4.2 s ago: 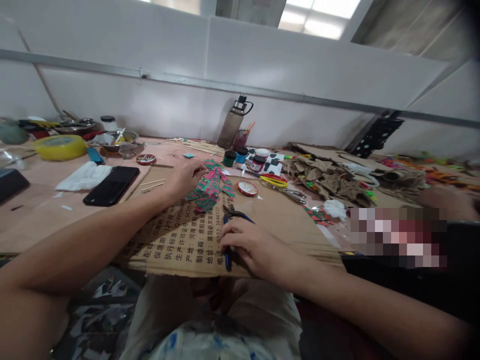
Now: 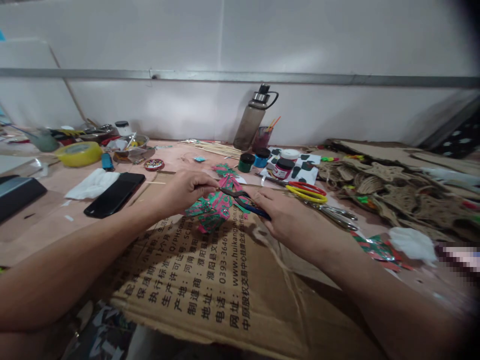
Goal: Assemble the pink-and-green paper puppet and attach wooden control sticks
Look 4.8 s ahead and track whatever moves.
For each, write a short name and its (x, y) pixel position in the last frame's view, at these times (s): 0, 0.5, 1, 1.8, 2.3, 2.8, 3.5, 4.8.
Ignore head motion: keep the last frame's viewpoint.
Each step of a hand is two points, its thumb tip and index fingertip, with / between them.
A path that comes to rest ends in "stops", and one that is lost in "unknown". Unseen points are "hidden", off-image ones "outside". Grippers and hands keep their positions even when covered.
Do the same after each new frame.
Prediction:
left hand: (212, 189)/(219, 190) (211, 189)/(218, 190) (211, 189)/(218, 191) (212, 189)/(219, 190) (210, 189)/(217, 190) (211, 188)/(214, 193) (215, 187)/(219, 190) (203, 167)/(205, 168)

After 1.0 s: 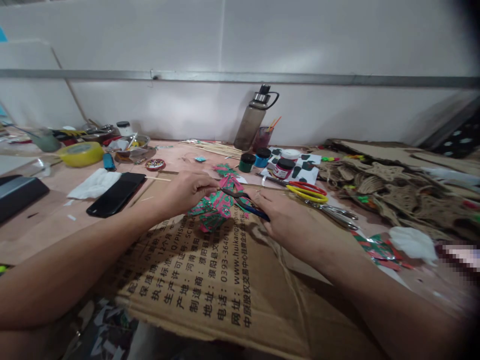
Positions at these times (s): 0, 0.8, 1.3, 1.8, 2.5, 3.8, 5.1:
left hand: (213, 189)/(219, 190) (213, 188)/(220, 189) (211, 188)/(218, 190) (212, 187)/(215, 193) (217, 187)/(220, 190) (205, 167)/(206, 167) (218, 182)/(223, 186)

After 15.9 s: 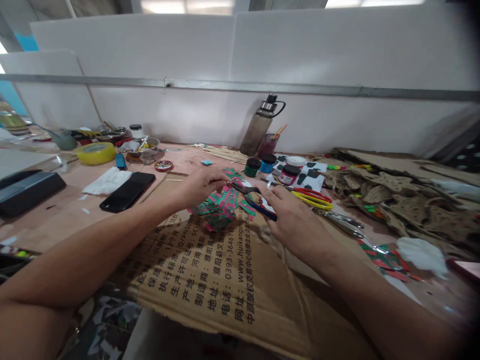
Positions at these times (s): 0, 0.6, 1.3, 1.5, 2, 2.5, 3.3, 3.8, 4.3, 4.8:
right hand: (269, 210)/(250, 184) (272, 213)/(248, 188) (263, 210)/(250, 184) (264, 211)/(251, 185) (261, 212)/(248, 187) (263, 216)/(247, 195) (259, 213)/(251, 185) (262, 213)/(246, 190) (260, 212)/(247, 192) (265, 210)/(252, 184)

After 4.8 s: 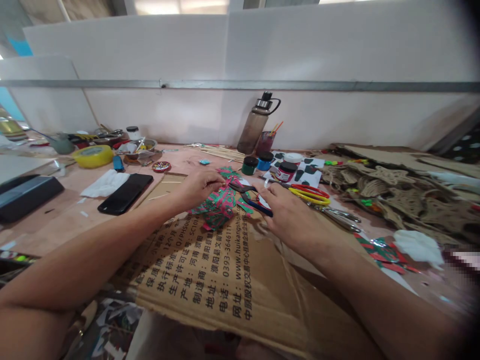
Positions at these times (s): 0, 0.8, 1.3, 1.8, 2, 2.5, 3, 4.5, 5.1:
right hand: (261, 208)/(248, 182) (260, 211)/(248, 187) (261, 210)/(246, 186) (265, 212)/(247, 193) (261, 212)/(245, 194) (257, 208)/(248, 185) stops

